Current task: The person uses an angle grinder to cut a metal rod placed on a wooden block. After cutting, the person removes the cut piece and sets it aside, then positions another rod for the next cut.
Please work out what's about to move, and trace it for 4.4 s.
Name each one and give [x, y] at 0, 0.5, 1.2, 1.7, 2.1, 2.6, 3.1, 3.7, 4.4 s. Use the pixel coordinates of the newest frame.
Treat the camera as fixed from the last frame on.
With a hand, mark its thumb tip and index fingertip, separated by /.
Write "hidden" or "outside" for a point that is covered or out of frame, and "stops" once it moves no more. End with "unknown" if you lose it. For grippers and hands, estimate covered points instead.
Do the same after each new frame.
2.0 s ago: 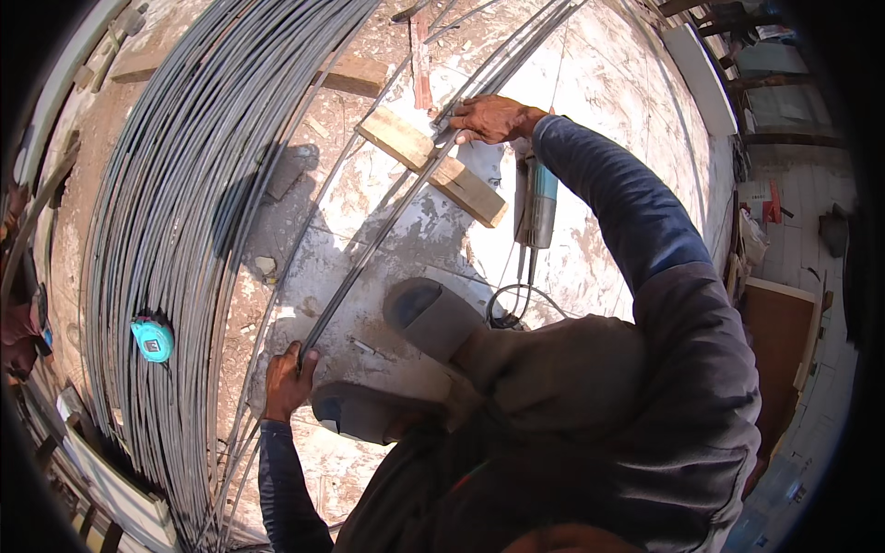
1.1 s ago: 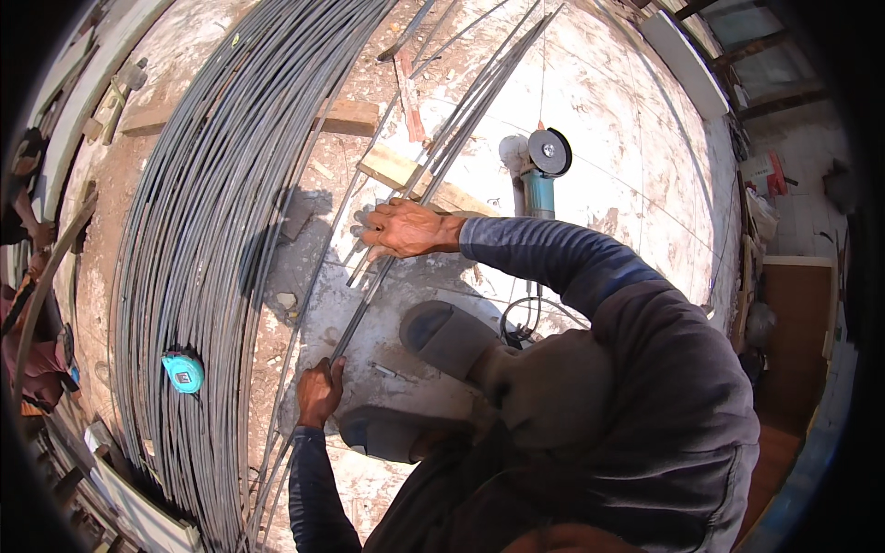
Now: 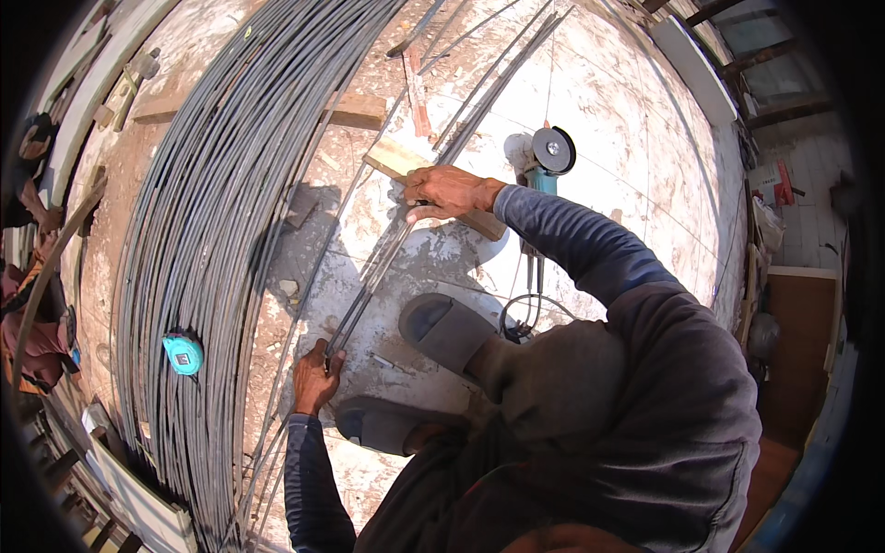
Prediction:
right hand: [410, 218]/[412, 199] [465, 125]/[478, 133] [471, 140]/[477, 153] [468, 144]/[470, 145] [462, 163]/[462, 150] [468, 139]/[464, 144] [466, 140]/[458, 145] [471, 140]/[477, 144] [420, 206]/[412, 191]

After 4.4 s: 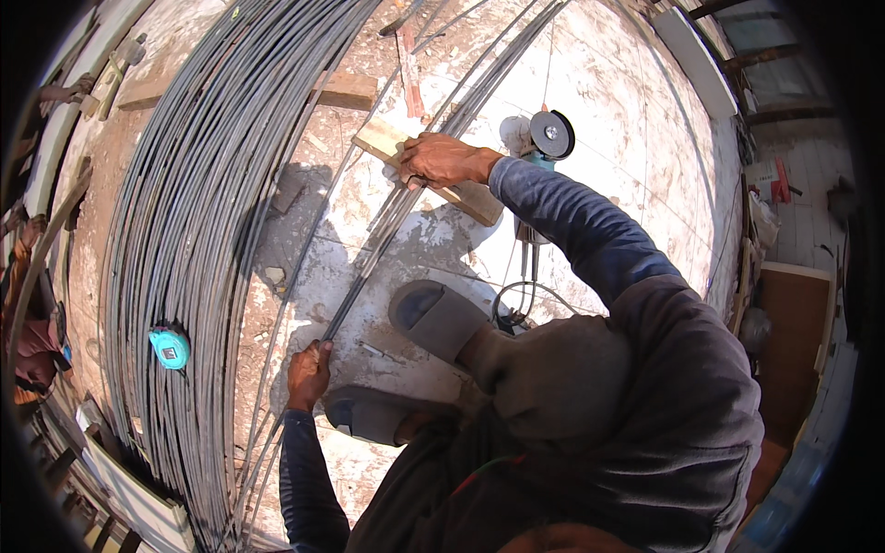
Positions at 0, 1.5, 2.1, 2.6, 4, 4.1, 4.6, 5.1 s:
bunch of long steel rods: [373, 260] [368, 269] [375, 263] [380, 260] [379, 268] [380, 269] [378, 269] [391, 249]
short steel rod: hidden [387, 168] [387, 168] [387, 168] [387, 168] [387, 168] [387, 168] [434, 118]
wooden block: [427, 174] [392, 186] [401, 160] [383, 183] [401, 192] stops
left hand: [329, 342]/[324, 351] [330, 342]/[326, 352] [331, 343]/[326, 348] [338, 337]/[328, 339] [363, 322]/[341, 329] [351, 330]/[335, 336] [345, 322]/[339, 341] [343, 326]/[337, 340]
right hand: [410, 189]/[402, 174] [446, 225]/[450, 191] [443, 204]/[458, 169] [433, 227]/[439, 191] [428, 174]/[436, 184] [429, 172]/[438, 182] [433, 170]/[454, 175] [414, 166]/[421, 151]

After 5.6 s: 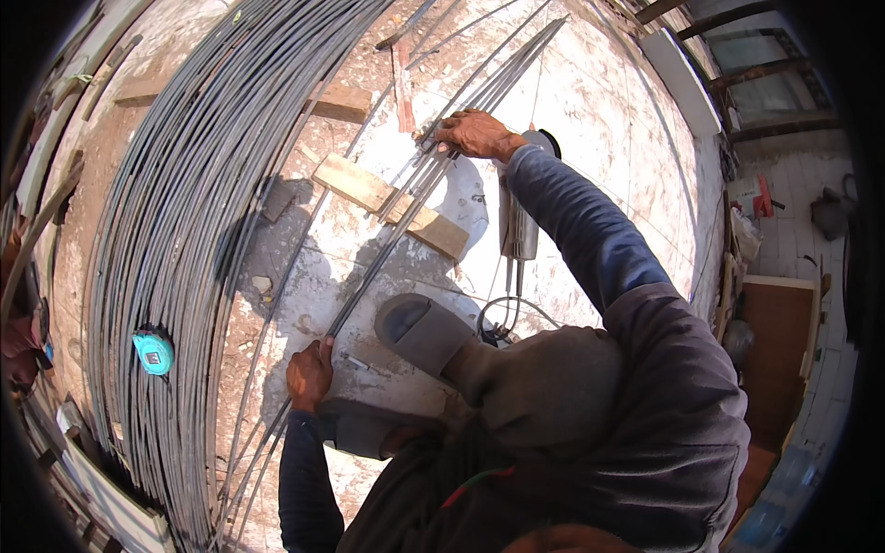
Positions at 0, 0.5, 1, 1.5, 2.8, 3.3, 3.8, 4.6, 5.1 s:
bunch of long steel rods: [376, 265] [373, 260] [373, 260] [368, 260] [367, 273] [362, 255] [361, 257] [359, 261] [358, 263]
short steel rod: [445, 115] [442, 120] [447, 117] [442, 134] [403, 133] [409, 152] [417, 173] [427, 154] [414, 159]
left hand: [330, 339]/[322, 350] [323, 337]/[317, 352] [315, 344]/[311, 363] [319, 334]/[313, 351] [317, 348]/[313, 365] [315, 332]/[309, 342] stops
right hand: [442, 147]/[437, 137] [440, 143]/[441, 131] [442, 131]/[442, 118] [416, 143]/[431, 133] [370, 177]/[401, 164] [376, 177]/[410, 164] [386, 194]/[415, 180] [436, 153]/[433, 134] [442, 137]/[436, 133]

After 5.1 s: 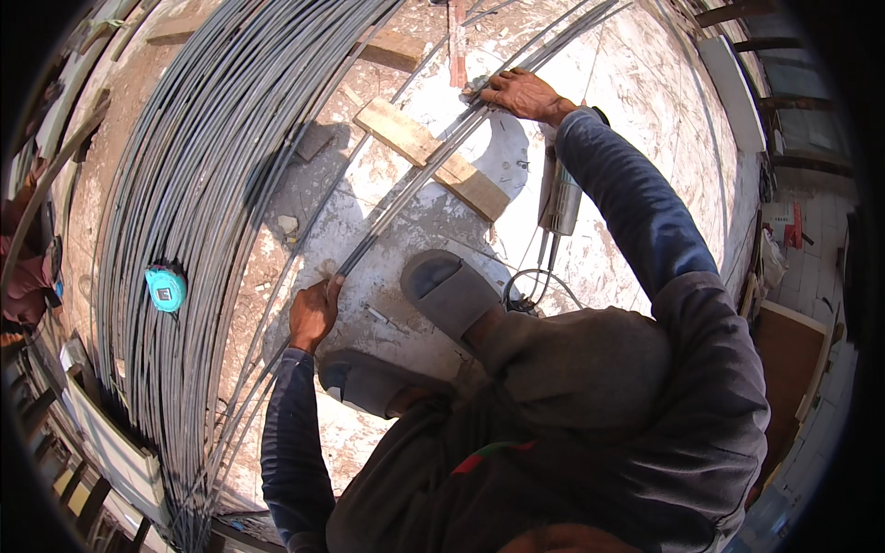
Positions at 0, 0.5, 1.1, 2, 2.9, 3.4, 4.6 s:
short steel rod: [473, 108] [478, 101] [476, 86] [484, 86] [481, 98] stops
right hand: [492, 98]/[486, 93] [490, 99]/[479, 92] [462, 100]/[469, 94] [488, 90]/[463, 87] [480, 106]/[453, 104] [478, 109]/[453, 107] [494, 105]/[486, 99]

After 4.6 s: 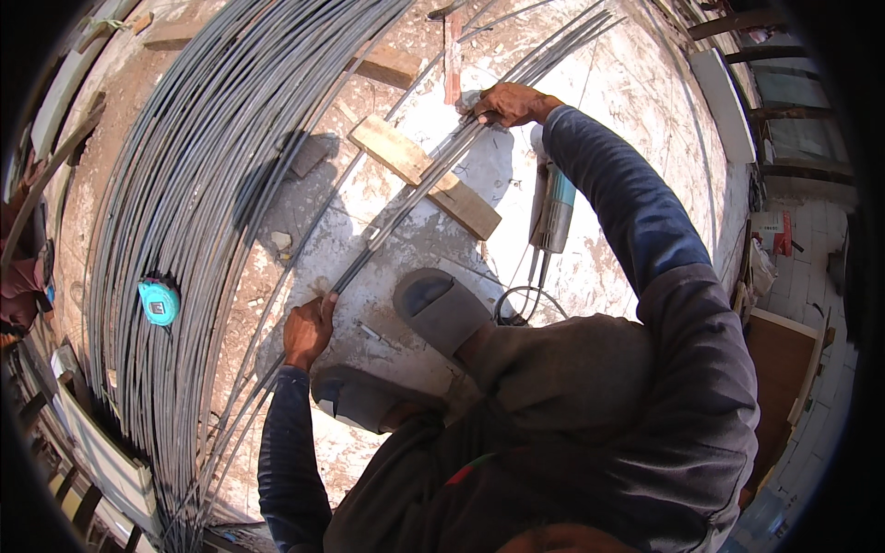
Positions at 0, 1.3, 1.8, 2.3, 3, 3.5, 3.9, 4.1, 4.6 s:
bunch of long steel rods: [384, 232] [396, 210] [407, 200] [392, 218] [394, 208] stops
short steel rod: [477, 116] [492, 106] [497, 104] hidden hidden hidden hidden hidden hidden
teal angle grinder: [556, 194] [556, 194] [556, 194] [556, 194] [575, 169] [541, 158] [554, 142] [517, 166] [506, 180]
left hand: [333, 294]/[326, 307] [335, 281]/[326, 296] [339, 279]/[328, 292] stops
right hand: [487, 122]/[479, 116] [486, 115]/[486, 112] [490, 112]/[486, 98] [587, 187]/[594, 196] [591, 163]/[558, 165] [549, 152]/[513, 149] [581, 138]/[515, 132] [529, 164]/[486, 160] [546, 153]/[485, 164]

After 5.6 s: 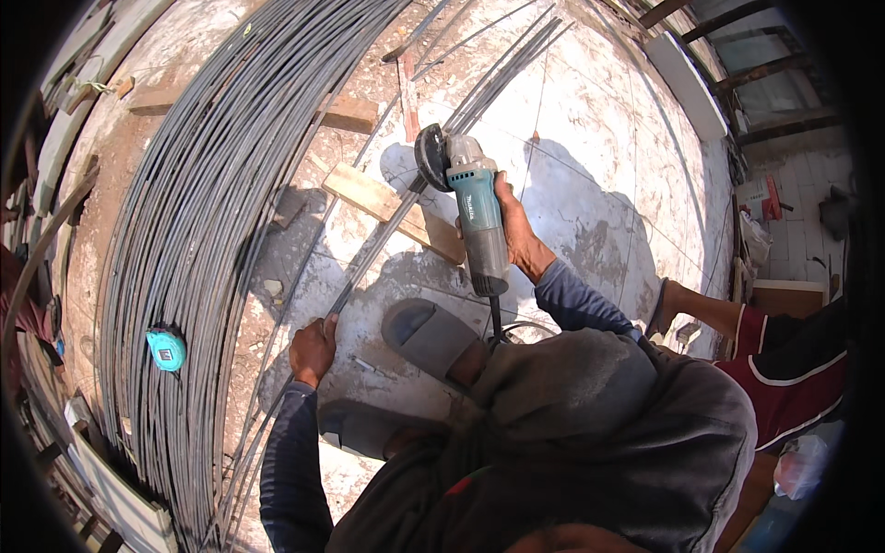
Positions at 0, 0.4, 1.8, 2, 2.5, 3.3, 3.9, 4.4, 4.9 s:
bunch of long steel rods: [371, 253] [365, 262] [361, 266] [360, 268] [358, 272] [354, 278] [361, 270] [357, 276] [357, 276]
teal angle grinder: [474, 205] [476, 204] [501, 201] [489, 204] [450, 201] [456, 208] [453, 197] [453, 200] [456, 204]
right hand: [506, 171]/[462, 197] [485, 190]/[469, 200] [513, 180]/[494, 186] [492, 199]/[490, 184] [469, 206]/[447, 154] [473, 217]/[456, 167] [470, 209]/[451, 160] [474, 209]/[458, 160] [480, 212]/[461, 168]

